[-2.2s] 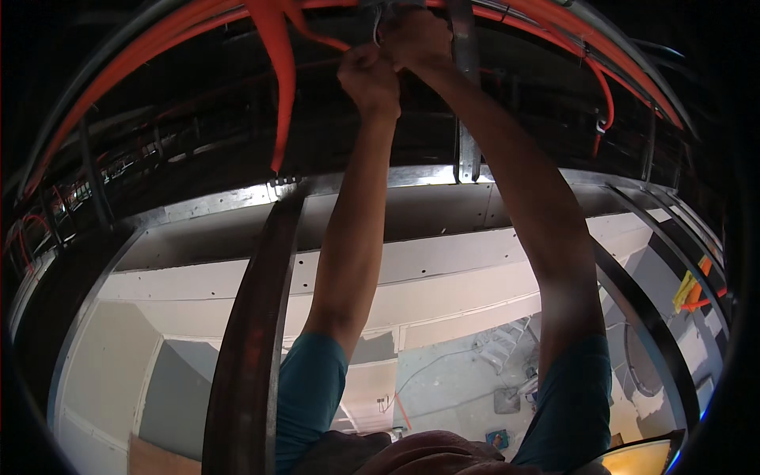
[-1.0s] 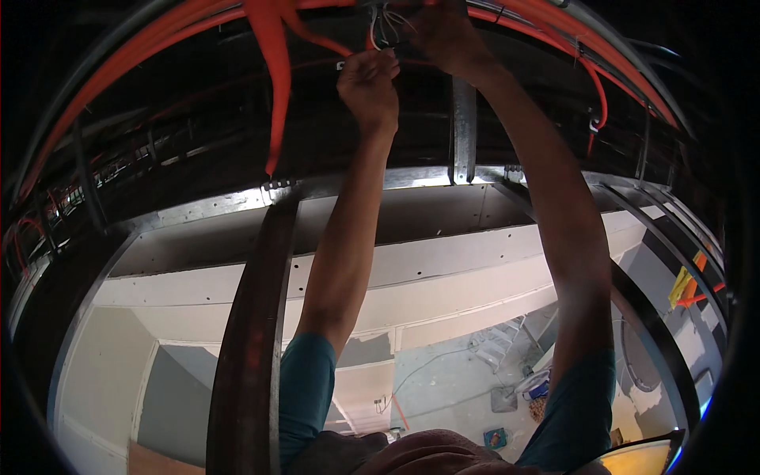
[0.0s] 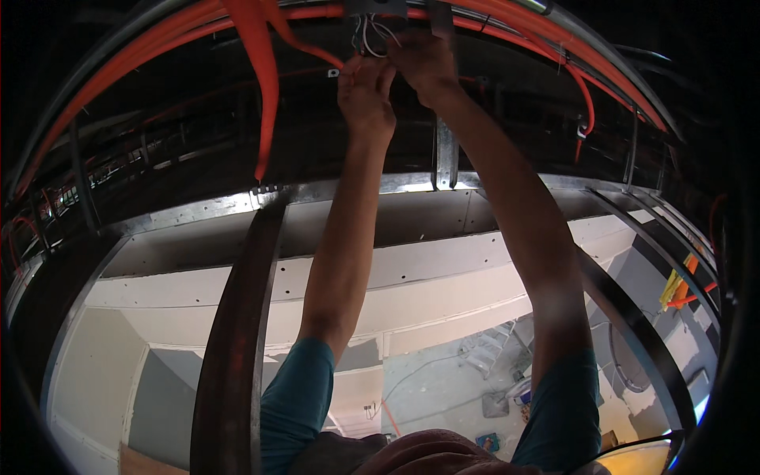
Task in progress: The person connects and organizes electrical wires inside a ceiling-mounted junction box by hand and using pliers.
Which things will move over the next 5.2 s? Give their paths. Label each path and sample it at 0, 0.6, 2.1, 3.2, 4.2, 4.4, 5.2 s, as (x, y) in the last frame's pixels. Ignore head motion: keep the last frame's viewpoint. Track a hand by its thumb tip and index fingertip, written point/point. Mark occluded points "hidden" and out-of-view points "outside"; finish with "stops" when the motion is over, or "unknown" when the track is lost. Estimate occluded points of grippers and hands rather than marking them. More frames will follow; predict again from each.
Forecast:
left hand: (368, 61)/(358, 59) (367, 58)/(349, 48) (370, 57)/(370, 53) (377, 46)/(375, 42) (351, 50)/(351, 54) (362, 52)/(363, 53) (380, 53)/(371, 49)
right hand: (386, 38)/(393, 37) (394, 63)/(397, 50) (406, 46)/(406, 24) (402, 48)/(402, 35) (413, 38)/(398, 16) (414, 45)/(401, 29) (399, 73)/(394, 52)

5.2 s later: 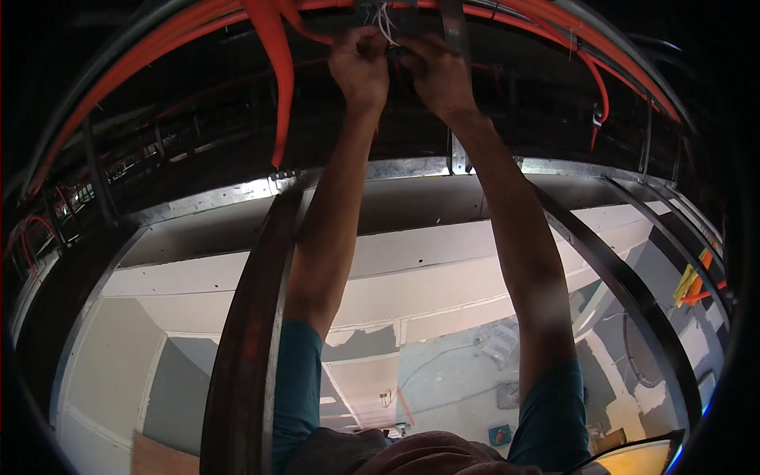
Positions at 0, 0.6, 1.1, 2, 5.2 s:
left hand: (386, 39)/(376, 36) (370, 39)/(375, 39) (394, 50)/(393, 41) (394, 47)/(393, 38) (369, 46)/(373, 61)
right hand: (405, 58)/(399, 38) (400, 51)/(396, 33) outside (383, 24)/(387, 27) (425, 457)/(428, 455)

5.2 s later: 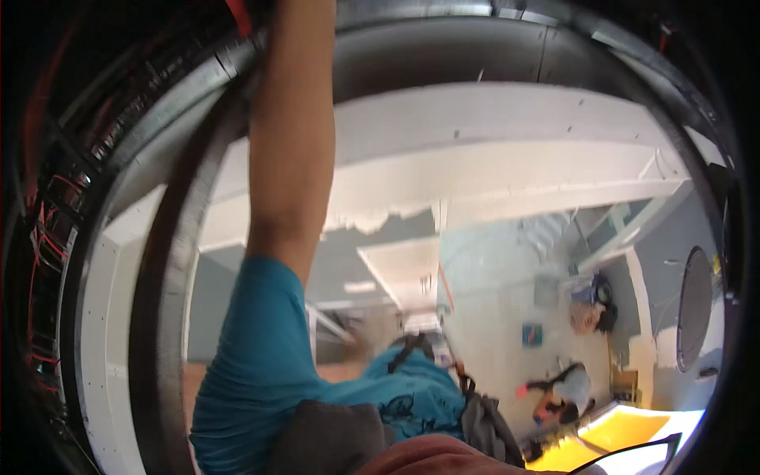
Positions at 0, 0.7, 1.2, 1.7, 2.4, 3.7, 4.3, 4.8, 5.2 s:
red and black pliers: hidden hidden hidden hidden hidden (552, 286) (518, 121) outside outside
right hand: (458, 361)/(461, 359) (463, 319)/(463, 314) (480, 328)/(478, 320) (503, 341)/(501, 333) (518, 366)/(518, 358) (513, 331)/(494, 318) (516, 204)/(478, 172) (475, 28)/(444, 45) outside

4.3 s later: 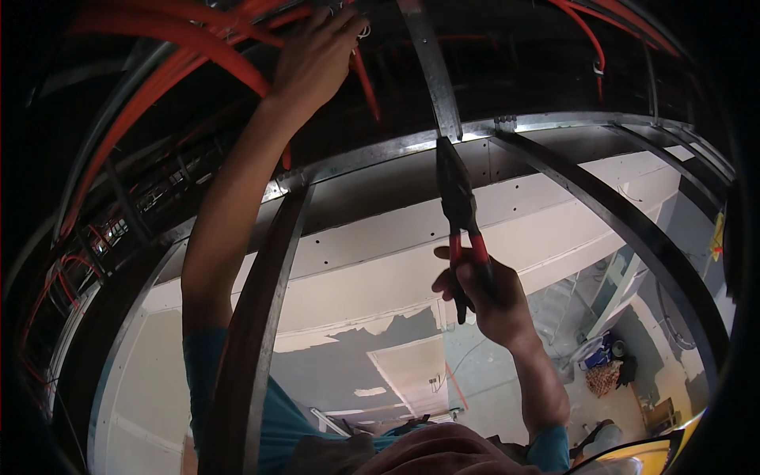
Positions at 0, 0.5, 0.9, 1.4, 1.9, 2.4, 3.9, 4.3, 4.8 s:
bunch of thin electrical wires: (361, 28) (363, 26) (356, 21) (358, 20) (351, 19) (350, 18) (354, 9) (353, 18) (352, 17)
red and black pliers: (460, 220) (421, 146) (403, 105) (405, 75) (386, 58) (389, 61) (382, 40) (395, 56) (382, 56)
left hand: (358, 41)/(370, 25) (351, 42)/(358, 31) (353, 36)/(354, 33) (359, 29)/(360, 24) (358, 28)/(359, 24) (362, 34)/(360, 31) (353, 7)/(352, 6) (355, 26)/(354, 24) (351, 26)/(351, 23)
right hand: (463, 263)/(444, 253) (433, 173)/(420, 183) (412, 127)/(405, 139) (408, 86)/(406, 100) (393, 73)/(392, 81) (397, 74)/(396, 82) (378, 60)/(375, 64) (401, 69)/(399, 81) (382, 77)/(377, 82)

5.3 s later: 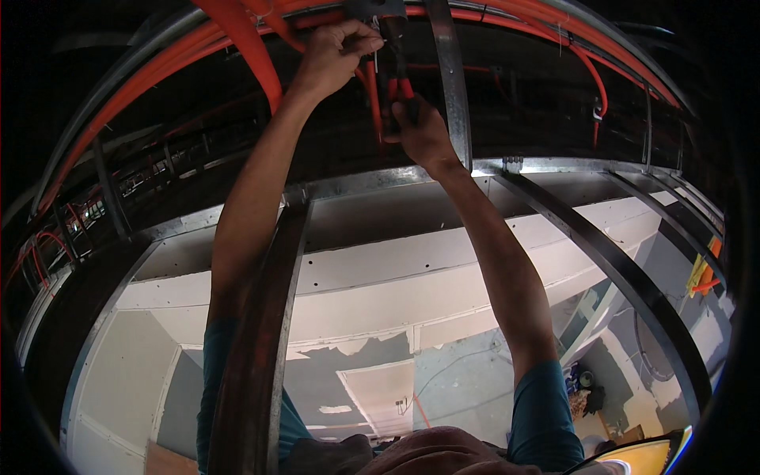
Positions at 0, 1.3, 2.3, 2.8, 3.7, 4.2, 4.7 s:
bunch of thin electrical wires: (376, 33) (380, 21) (392, 38) (375, 53) (385, 43) stops
red and black pliers: (399, 80) (396, 61) (438, 82) (425, 79) (433, 133) (415, 117) (414, 112)
left hand: (379, 42)/(378, 41) (373, 20)/(368, 25) (384, 57)/(383, 52) (368, 55)/(369, 57) (384, 58)/(387, 49) (373, 56)/(378, 49) (379, 56)/(383, 47)
right hand: (394, 101)/(395, 100) (388, 80)/(391, 86) (439, 77)/(446, 75) (420, 76)/(432, 78) (429, 143)/(427, 142) (411, 137)/(419, 129) (414, 132)/(418, 130)

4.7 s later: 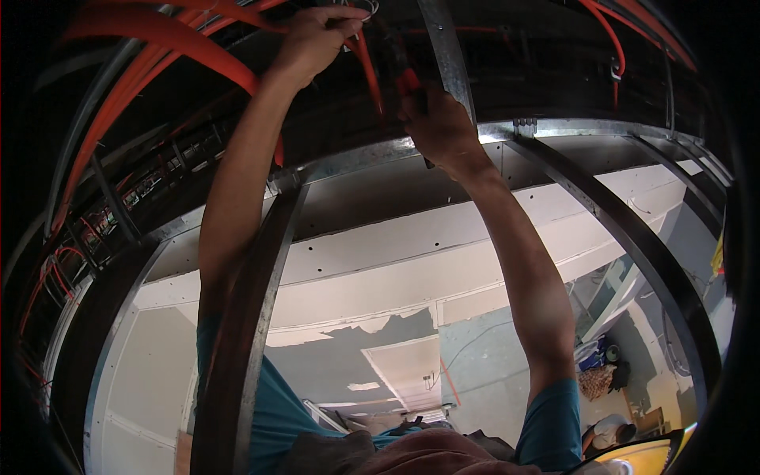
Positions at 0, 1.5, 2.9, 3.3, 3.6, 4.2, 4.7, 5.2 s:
right hand: (406, 99)/(413, 97) (406, 92)/(417, 91) (394, 96)/(401, 107) (408, 93)/(418, 89) (404, 93)/(411, 90) (408, 91)/(420, 87) (396, 105)/(398, 106) (408, 94)/(419, 92)

